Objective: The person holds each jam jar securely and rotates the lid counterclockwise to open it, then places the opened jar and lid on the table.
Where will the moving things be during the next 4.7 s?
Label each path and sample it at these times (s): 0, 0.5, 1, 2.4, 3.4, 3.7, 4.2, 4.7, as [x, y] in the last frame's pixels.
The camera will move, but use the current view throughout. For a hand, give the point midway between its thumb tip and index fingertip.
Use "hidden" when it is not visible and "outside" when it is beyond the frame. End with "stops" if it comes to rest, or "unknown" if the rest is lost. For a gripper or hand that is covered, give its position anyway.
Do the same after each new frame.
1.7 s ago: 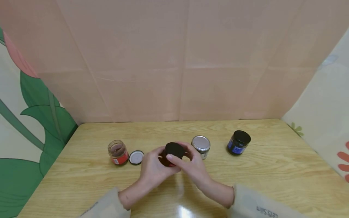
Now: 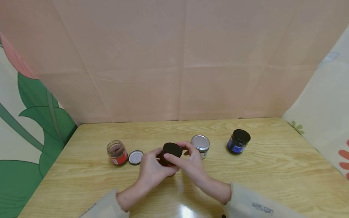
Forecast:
jam jar with pink-red label: [167, 160] [167, 163] [168, 162] [167, 159] [160, 155] [159, 154] [157, 151] [158, 148]
black lid with white underside: [172, 150] [173, 153] [174, 153] [176, 145] [180, 144] [180, 144] [181, 147] [180, 151]
left hand: [182, 160] [181, 165] [183, 164] [179, 161] [172, 155] [170, 154] [169, 150] [168, 146]
right hand: [176, 150] [177, 152] [178, 152] [185, 145] [189, 145] [189, 144] [190, 146] [191, 151]

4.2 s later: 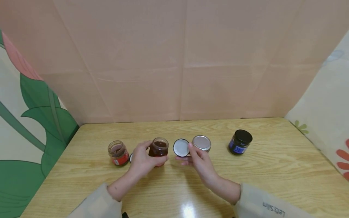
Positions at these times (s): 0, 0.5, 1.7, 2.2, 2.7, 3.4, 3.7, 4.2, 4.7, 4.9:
black lid with white underside: [182, 148] [181, 151] [175, 158] [174, 158] [172, 159] [171, 161] stops
left hand: [169, 150] [168, 147] [168, 145] [167, 145] [167, 144] [166, 145] [166, 144] [166, 143] [167, 142] [169, 141]
right hand: [191, 146] [192, 151] [186, 158] [185, 159] [185, 159] [185, 161] [186, 162] [186, 161] [189, 156] [190, 154]

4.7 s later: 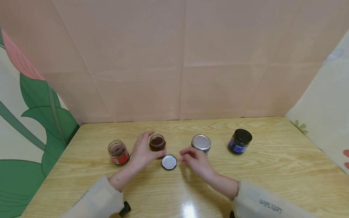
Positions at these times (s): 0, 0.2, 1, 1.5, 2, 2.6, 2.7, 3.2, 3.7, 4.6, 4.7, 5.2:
left hand: [166, 142] [168, 141] [183, 142] [193, 145] [200, 144] [204, 146] [205, 147] [208, 148] [208, 148] [208, 145] [209, 145] [206, 144]
right hand: [188, 155] [190, 154] [200, 146] [207, 144] [212, 142] [214, 140] [215, 140] [216, 141] [215, 142] [207, 139] [207, 139] [204, 138]

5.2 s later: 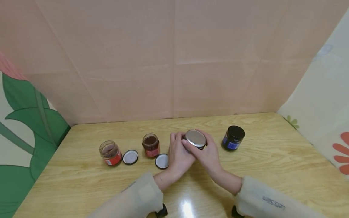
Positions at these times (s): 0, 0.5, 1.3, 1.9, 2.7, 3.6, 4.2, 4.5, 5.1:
jam jar with white label: [195, 147] [193, 148] [192, 149] [192, 151] [192, 161] [193, 166] [192, 166] [191, 165] [189, 160]
silver lid: [196, 138] [196, 139] [195, 142] [196, 143] [196, 149] [192, 146] [197, 140] [198, 141] [202, 141]
left hand: [199, 143] [200, 144] [205, 147] [206, 150] [205, 160] [205, 168] [205, 168] [205, 167] [202, 162]
right hand: [197, 136] [196, 138] [196, 141] [196, 143] [195, 150] [197, 144] [205, 133] [208, 133] [212, 134]

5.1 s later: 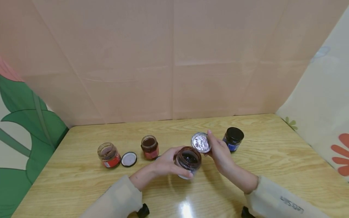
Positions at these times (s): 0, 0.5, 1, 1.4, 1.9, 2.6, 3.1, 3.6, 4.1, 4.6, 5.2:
jam jar with white label: [188, 162] [186, 154] [185, 149] [184, 147] stops
silver lid: [201, 143] [203, 144] [204, 149] [202, 151] [200, 153] [199, 155] [200, 157] [200, 158] [199, 160] stops
left hand: [201, 164] [199, 155] [198, 149] [195, 145] [192, 143] stops
right hand: [211, 136] [215, 138] [215, 145] [215, 147] [212, 150] [213, 154] [214, 155] stops

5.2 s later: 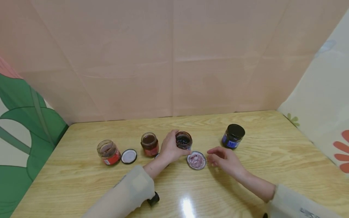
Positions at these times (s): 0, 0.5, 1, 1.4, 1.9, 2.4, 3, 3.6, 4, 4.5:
blue-label jar with black lid: [233, 137] [233, 137] [233, 137] [233, 137] [233, 137] [233, 137] [232, 136] [232, 136] [229, 138] [223, 140]
left hand: [191, 140] [195, 138] [203, 138] [212, 140] [223, 142] [231, 134] [238, 134] [242, 137] [238, 139] [233, 141]
right hand: [216, 155] [217, 152] [222, 148] [233, 145] [244, 137] [246, 133] [248, 129] [249, 128] [248, 129] [242, 133]

